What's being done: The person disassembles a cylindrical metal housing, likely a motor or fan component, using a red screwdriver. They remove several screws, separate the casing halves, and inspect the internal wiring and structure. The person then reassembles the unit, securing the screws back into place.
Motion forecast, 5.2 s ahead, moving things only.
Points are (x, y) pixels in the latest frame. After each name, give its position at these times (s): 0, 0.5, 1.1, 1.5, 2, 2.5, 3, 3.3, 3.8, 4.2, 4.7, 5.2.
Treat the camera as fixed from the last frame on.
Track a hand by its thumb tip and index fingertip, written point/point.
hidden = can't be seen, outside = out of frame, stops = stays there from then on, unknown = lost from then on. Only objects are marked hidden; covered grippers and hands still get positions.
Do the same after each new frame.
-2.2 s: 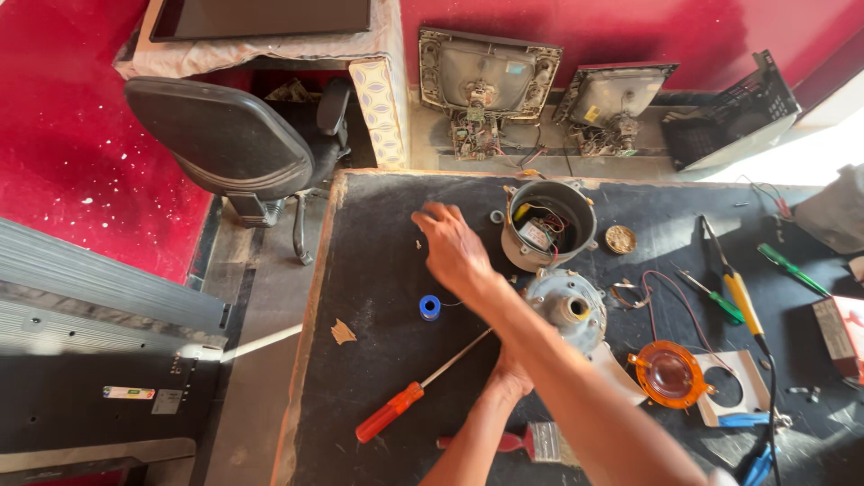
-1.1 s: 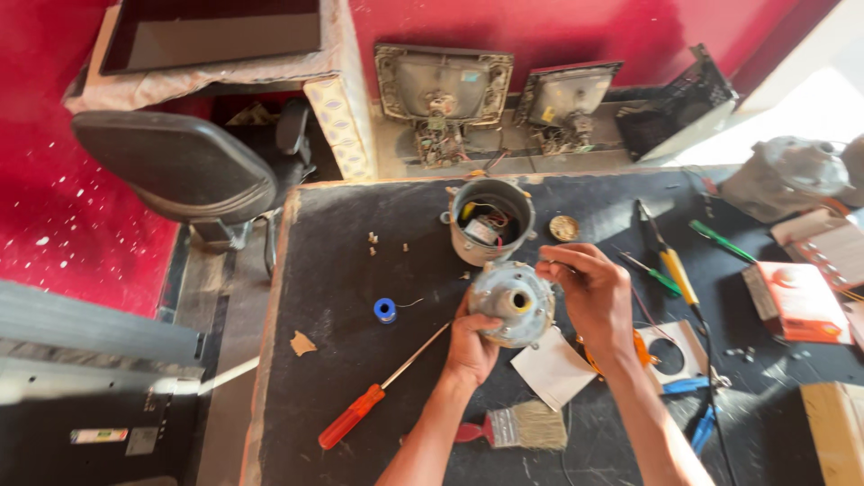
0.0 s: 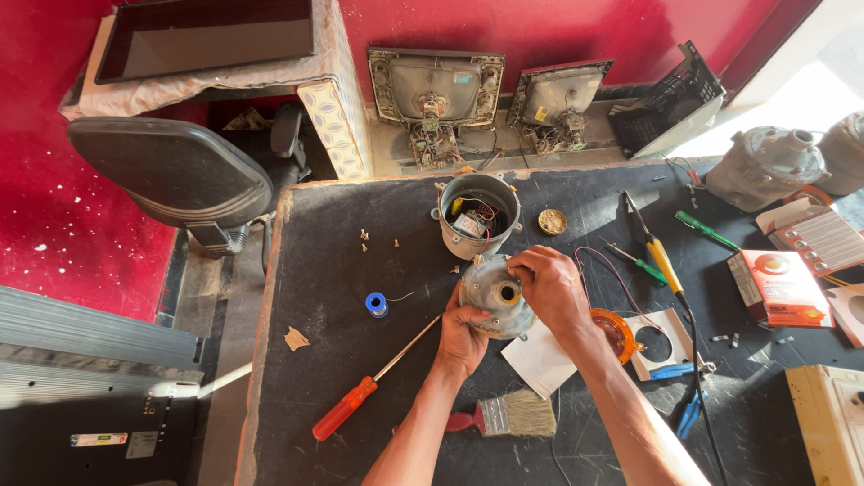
red-handled screwdriver: (369, 383) (369, 383) (348, 383) (610, 217) (589, 225) (587, 226) (570, 222) (567, 225) (561, 223) (565, 222) (572, 228) (565, 226)
right hand: (518, 269)/(512, 263) (506, 272)/(502, 256) (330, 416)/(317, 396) (615, 212)/(690, 172) (596, 219)/(655, 181) (598, 216)/(655, 181) (556, 218)/(610, 166) (558, 221)/(602, 158) (545, 223)/(597, 160) (553, 221)/(602, 162) (546, 217)/(603, 160) (560, 224)/(603, 165)

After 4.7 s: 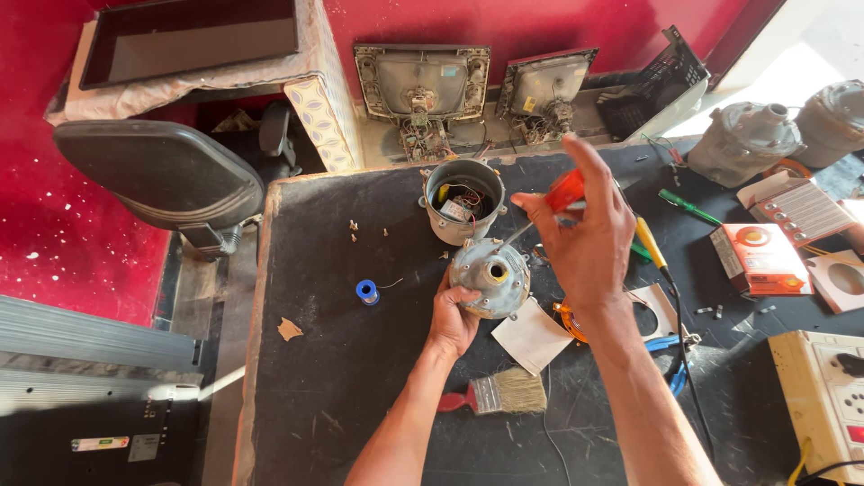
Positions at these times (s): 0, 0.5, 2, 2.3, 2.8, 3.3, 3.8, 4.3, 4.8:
red-handled screwdriver: (548, 207) (541, 205) (555, 225) (542, 226) (537, 226) (542, 234) (561, 226) (522, 244) (518, 246)
left hand: (474, 296)/(472, 253) (472, 295)/(472, 252) (474, 300)/(473, 255) (473, 299)/(471, 255) (472, 300)/(472, 255) (471, 297)/(470, 253) (473, 299)/(475, 254) (463, 273)/(472, 252) (465, 271)/(474, 252)
right hand: (520, 195)/(571, 135) (534, 202)/(570, 140) (570, 241)/(559, 222) (577, 228)/(572, 214) (560, 231)/(549, 210) (567, 243)/(561, 228) (567, 239)/(578, 228) (542, 254)/(542, 253) (546, 258)/(532, 252)

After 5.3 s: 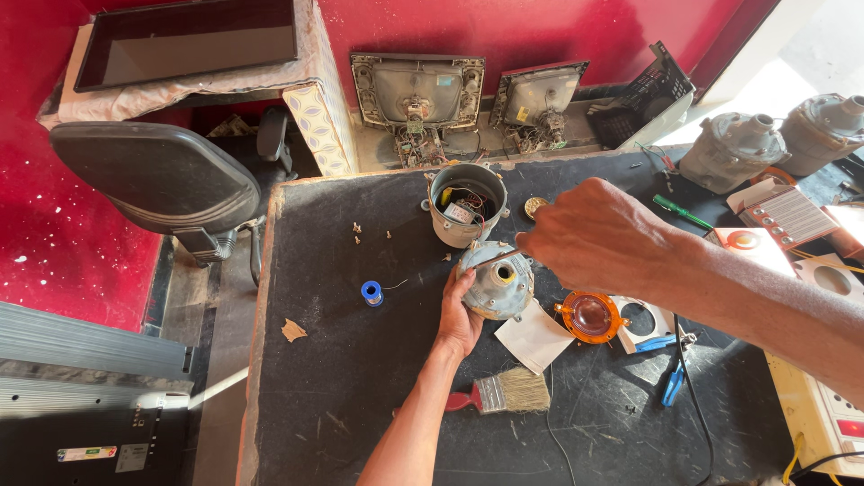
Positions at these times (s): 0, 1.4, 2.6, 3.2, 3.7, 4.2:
red-handled screwdriver: (532, 246) (515, 232) (536, 280) (530, 279) (542, 274) (581, 263)
left hand: (469, 271)/(476, 252) (483, 280)/(475, 255) (489, 291)/(476, 256) (484, 279)/(473, 256) stops
right hand: (557, 255)/(546, 249) (538, 236)/(544, 223) (574, 290)/(566, 274) (571, 293)/(555, 275) (582, 295)/(585, 282) (602, 265)/(606, 258)

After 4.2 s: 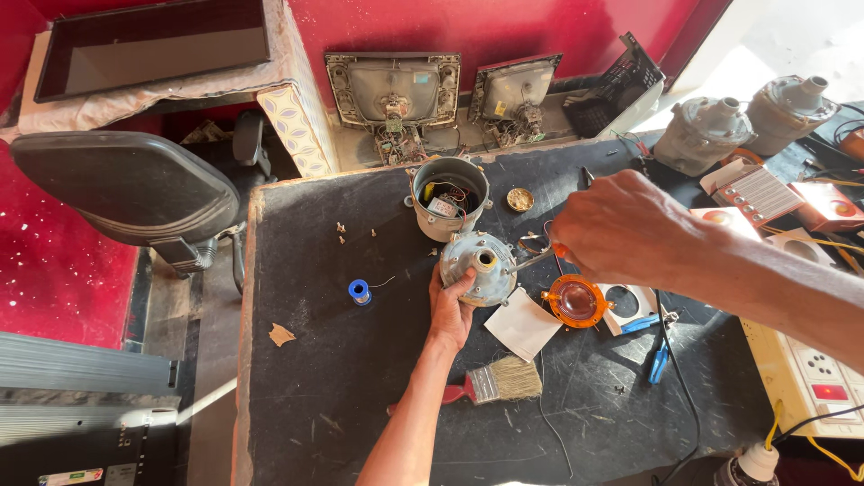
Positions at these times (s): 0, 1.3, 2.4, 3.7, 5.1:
red-handled screwdriver: (562, 250) (560, 247) (563, 280) (549, 375) (482, 362)
gray conical metal cover with threaded neck: (478, 269) (476, 267) (471, 269) (476, 275) (482, 162)
left hand: (472, 270)/(460, 251) (471, 272)/(457, 249) (466, 277)/(450, 251) (465, 282)/(455, 252) (435, 214)/(403, 161)
right hand: (582, 250)/(585, 244) (593, 247)/(569, 226) (564, 296)/(571, 289) (527, 360)/(556, 297) (475, 189)/(484, 141)

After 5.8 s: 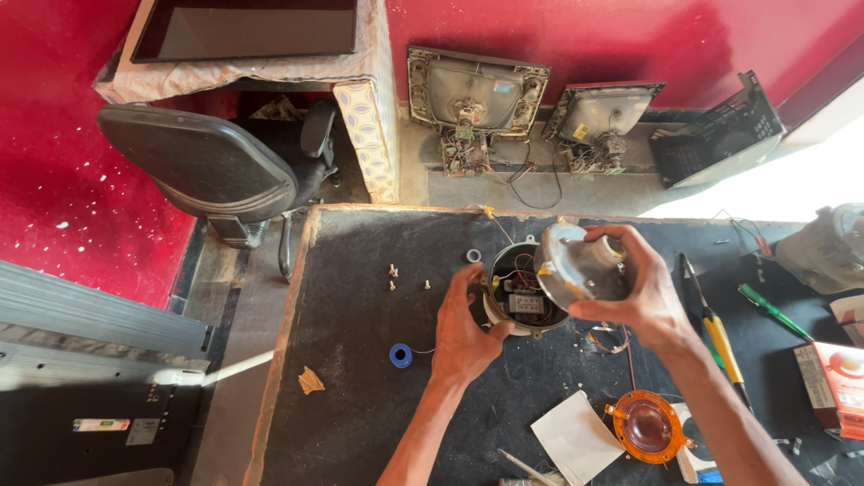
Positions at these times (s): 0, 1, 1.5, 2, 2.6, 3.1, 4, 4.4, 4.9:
gray conical metal cover with threaded neck: (583, 269) (529, 285) (526, 277) (527, 276) (580, 268) (622, 282) (643, 310) (603, 294) (575, 296)
gray cylindrical housing with wiring inside: (524, 289) (507, 306) (501, 300) (501, 298) (524, 290) (535, 294) (530, 284) (528, 299) (515, 304)
left hand: (511, 323)/(480, 266) (504, 330)/(486, 275) (502, 330)/(473, 270) (503, 328)/(482, 270) (543, 342)/(468, 261) (552, 335)/(492, 266) (534, 330)/(508, 261) (555, 342)/(494, 274) (547, 361)/(486, 282)
right hand: (571, 312)/(587, 238) (511, 334)/(537, 264) (505, 318)/(540, 253) (508, 321)/(539, 253) (568, 301)/(597, 240) (640, 309)/(639, 258) (671, 345)/(665, 293) (584, 329)/(617, 269) (546, 338)/(588, 270)

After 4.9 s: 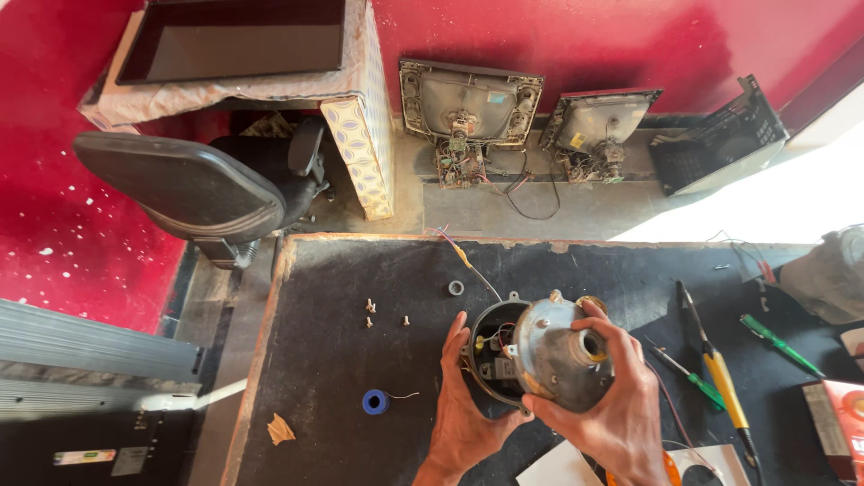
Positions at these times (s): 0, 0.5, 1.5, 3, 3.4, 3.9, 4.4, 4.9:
gray conical metal cover with threaded neck: (563, 354) (545, 355) (577, 342) (537, 344) (535, 335) (546, 342) (522, 339) (512, 327)
gray cylindrical housing with wiring inside: (501, 355) (495, 357) (525, 360) (515, 384) (516, 383) (526, 384) stops
left hand: (536, 418)/(468, 331) (520, 418)/(495, 355) (517, 424)/(510, 372) (498, 347)/(481, 305) (544, 391)/(478, 288) (587, 404)/(497, 308) (573, 386)/(484, 309) (531, 354)/(476, 302)
right hand: (532, 402)/(577, 324) (514, 402)/(558, 325) (575, 373)/(595, 307) (513, 381)/(554, 308) (526, 349)/(539, 305) (539, 340)/(551, 302) (530, 326)/(551, 308) (593, 334)/(581, 293)

